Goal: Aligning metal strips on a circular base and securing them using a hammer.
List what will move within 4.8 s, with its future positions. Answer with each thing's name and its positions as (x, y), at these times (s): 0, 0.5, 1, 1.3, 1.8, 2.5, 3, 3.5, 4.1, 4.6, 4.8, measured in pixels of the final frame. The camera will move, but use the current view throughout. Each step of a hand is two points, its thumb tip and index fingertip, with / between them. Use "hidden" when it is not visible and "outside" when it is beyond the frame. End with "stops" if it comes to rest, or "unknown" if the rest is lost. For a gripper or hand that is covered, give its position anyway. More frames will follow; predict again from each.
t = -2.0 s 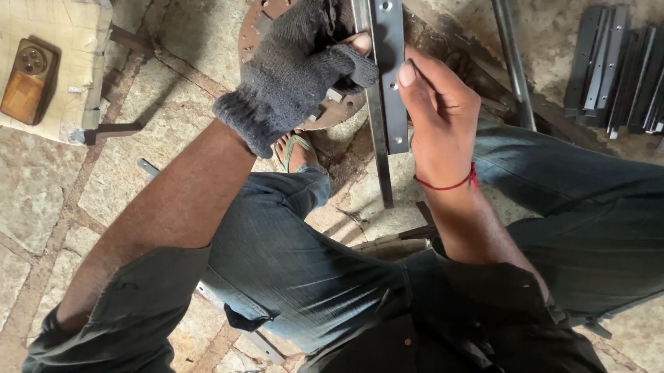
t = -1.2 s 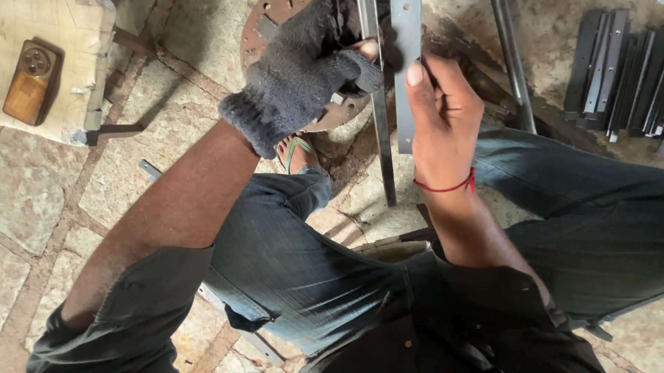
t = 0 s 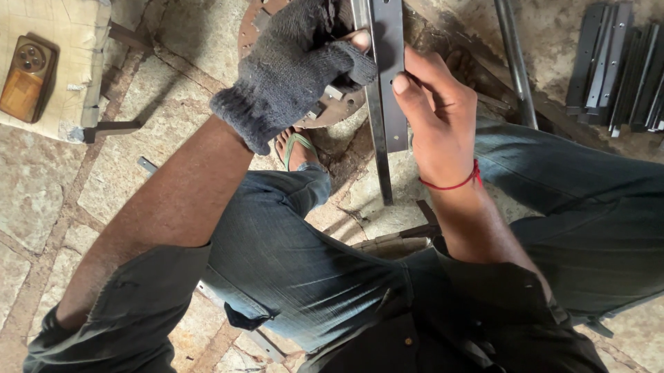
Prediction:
flat metal strip with holes: (390, 57) (390, 56) (389, 56) (390, 56) (397, 50) (379, 87) (360, 95) (356, 102) (353, 105) stops
long straight steel bar: (372, 85) (373, 86) (373, 84) (371, 83) (330, 51) (247, 165) (246, 149) stops
blue-headed hammer with steel handle: (515, 57) (515, 57) (515, 57) (515, 57) (515, 57) (515, 57) (515, 57) (515, 57) (512, 48) (350, 88) (349, 81)
left hand: (367, 42)/(365, 40) (366, 41)/(361, 34) (366, 42)/(362, 35) (366, 42)/(364, 36) (327, 33)/(332, 18) (258, 180)/(247, 171) (344, 143)/(338, 131) (339, 148)/(333, 141) (330, 139)/(329, 138) (328, 143)/(325, 145) (330, 132)/(328, 135)
right hand: (399, 85)/(400, 52) (399, 83)/(399, 50) (396, 85)/(398, 49) (395, 84)/(397, 49) (399, 77)/(400, 43) (373, 110)/(377, 102) (350, 118)/(358, 112) (509, 70)/(552, 44) (541, 68)/(555, 55) (397, 138)/(411, 137) (395, 135)/(411, 139)

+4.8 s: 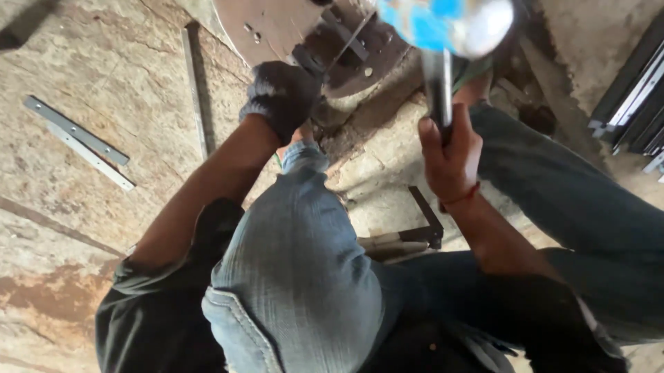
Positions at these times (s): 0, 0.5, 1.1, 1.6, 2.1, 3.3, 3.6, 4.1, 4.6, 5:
flat metal strip with holes: (348, 44) (355, 40) (357, 57) (357, 50) (352, 47) (363, 41) (361, 52) (357, 62) (344, 60) (345, 56)
blue-headed hammer with steel handle: (439, 78) (447, 89) (419, 73) (449, 73) (424, 72) (408, 87) (397, 88) (414, 84) (412, 87) (396, 76)
left hand: (316, 81)/(310, 82) (313, 89)/(308, 87) (319, 95)/(311, 99) (323, 88)/(313, 95) (321, 91)/(313, 87) (338, 55)/(325, 46) (337, 64)/(326, 53) (321, 88)/(320, 85) (306, 80)/(300, 104) (306, 104)/(300, 102)
right hand: (422, 121)/(435, 127) (432, 115)/(447, 98) (421, 115)/(431, 118) (437, 110)/(456, 88) (415, 111)/(431, 102) (405, 129)/(418, 132) (398, 128)/(414, 125) (408, 122)/(421, 118) (406, 127)/(421, 131) (397, 114)/(415, 115)

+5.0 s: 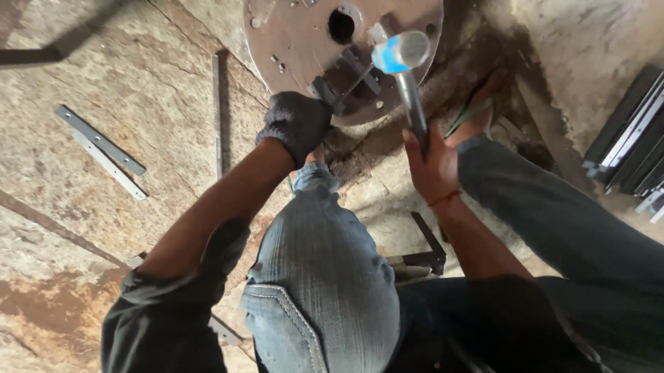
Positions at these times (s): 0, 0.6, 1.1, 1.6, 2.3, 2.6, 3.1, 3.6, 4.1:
flat metal strip with holes: (361, 79) (339, 54) (334, 58) (420, 88) (533, 108) (617, 133) (656, 134) (661, 141) (656, 140)
long straight steel bar: (217, 124) (217, 124) (217, 124) (221, 116) outside outside outside outside outside
blue-headed hammer with steel handle: (411, 102) (581, 31) (592, 70) stops
left hand: (321, 120)/(315, 117) (332, 128)/(335, 110) (335, 131)/(331, 117) (244, 104)/(197, 94) (322, 78)/(331, 18) outside (648, 124)/(627, 76) (651, 118)/(632, 85) (659, 118)/(644, 94)
right hand: (407, 135)/(423, 137) (564, 57)/(590, 55) (454, 75)/(436, 73) (426, 98)/(400, 84) (518, 141)/(535, 103) (592, 173)/(627, 126) (619, 175)/(660, 132) (627, 179)/outside (631, 176)/outside

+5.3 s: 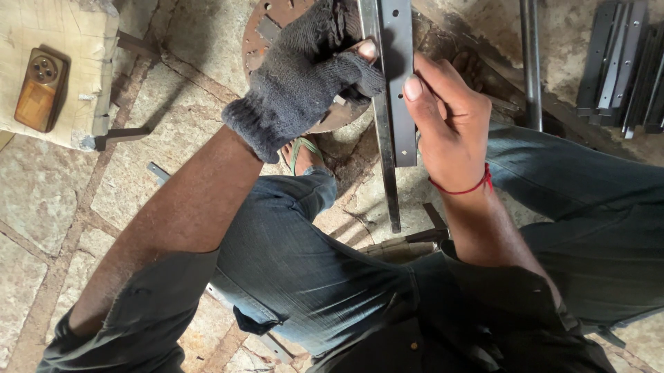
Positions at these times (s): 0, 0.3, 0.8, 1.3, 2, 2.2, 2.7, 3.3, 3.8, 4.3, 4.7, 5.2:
flat metal strip with holes: (399, 64) (399, 65) (400, 66) (401, 67) (400, 70) (401, 70) (394, 75) (374, 104) (361, 89) (358, 94) stops
long straight steel bar: (379, 91) (379, 92) (381, 91) (381, 92) (379, 95) (381, 96) (342, 67) (248, 159) stops
blue-headed hammer with steel handle: (531, 54) (531, 54) (531, 54) (531, 54) (531, 54) (531, 54) (531, 54) (531, 54) (531, 54) (552, 54) (583, 35) (376, 92)
left hand: (373, 49)/(374, 34) (372, 51)/(374, 42) (372, 49)/(376, 37) (372, 53)/(376, 44) (374, 56)/(374, 45) (375, 55)/(375, 49) (339, 40)/(348, 35) (257, 162)/(250, 161) (339, 119)/(336, 107) (343, 138)/(334, 129) (344, 131)/(332, 124) (341, 127)/(332, 126)
right hand: (411, 86)/(408, 50) (410, 87)/(408, 48) (412, 84)/(408, 55) (411, 86)/(411, 54) (407, 89)/(407, 57) (409, 89)/(409, 56) (400, 93)/(401, 65) (370, 109)/(380, 109) (358, 102)/(371, 100) (562, 76)/(589, 52) (607, 55)/(616, 45) (411, 137)/(420, 140)

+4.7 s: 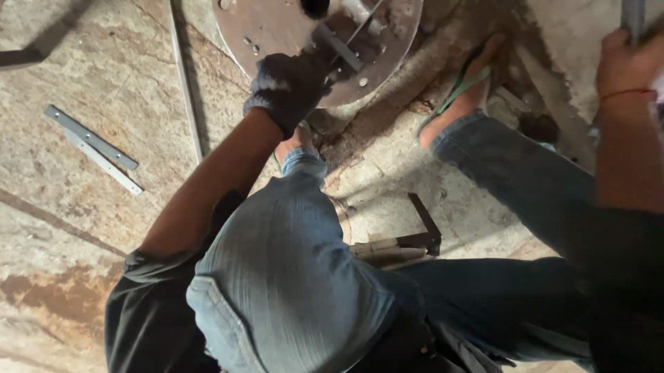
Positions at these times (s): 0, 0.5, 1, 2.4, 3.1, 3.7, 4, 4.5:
flat metal strip with holes: (358, 31) (357, 30) (338, 59) (350, 56) (341, 61) (343, 55) (349, 50) (354, 45)
blue-headed hammer with steel handle: (633, 21) (442, 77) (383, 105) (381, 90) (403, 86) (406, 77) (427, 78) (400, 91)
left hand: (330, 84)/(314, 70) (328, 80)/(315, 75) (325, 87)/(314, 79) (331, 56)/(317, 74) (311, 101)/(303, 96) (303, 103)/(301, 99) (306, 93)/(303, 82) (330, 92)/(319, 84)
right hand: (626, 46)/(642, 37) (440, 132)/(447, 135) (383, 148)/(402, 151) (387, 135)/(403, 138) (401, 127)/(420, 131) (402, 125)/(421, 123) (414, 133)/(428, 142) (398, 137)/(416, 142)

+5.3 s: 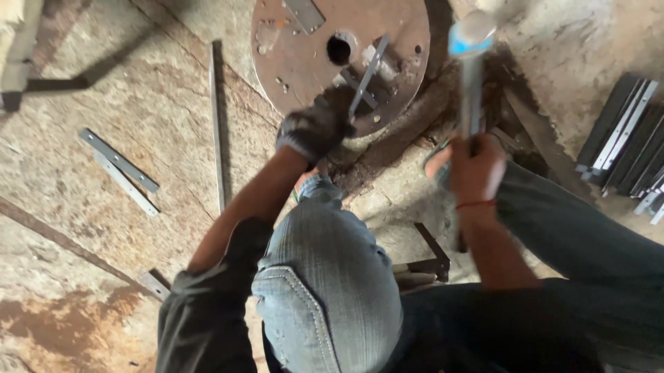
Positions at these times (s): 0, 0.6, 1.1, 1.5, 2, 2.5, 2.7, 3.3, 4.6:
flat metal strip with holes: (367, 78) (355, 65) (364, 83) (403, 112) (499, 126) (580, 122) (584, 131) (573, 129) (557, 124)
long straight steel bar: (217, 126) (217, 126) (217, 126) (210, 131) (581, 218) outside outside outside outside
blue-headed hammer with steel handle: (471, 98) (550, 57) (539, 67) stops
left hand: (355, 126)/(348, 101) (358, 131)/(361, 131) (327, 145)/(321, 124) (216, 138)/(215, 139) (371, 101)/(373, 41) (551, 164)/(555, 132) (545, 165)/(547, 134) (538, 162)/(537, 134) (523, 146)/(531, 127)
right hand: (457, 135)/(467, 140) (540, 90)/(549, 81) (366, 102)/(351, 93) (406, 124)/(403, 122) (492, 149)/(498, 120) (567, 152)/(574, 128) (573, 160)/(579, 132) (561, 155)/(565, 130) (552, 155)/(551, 121)

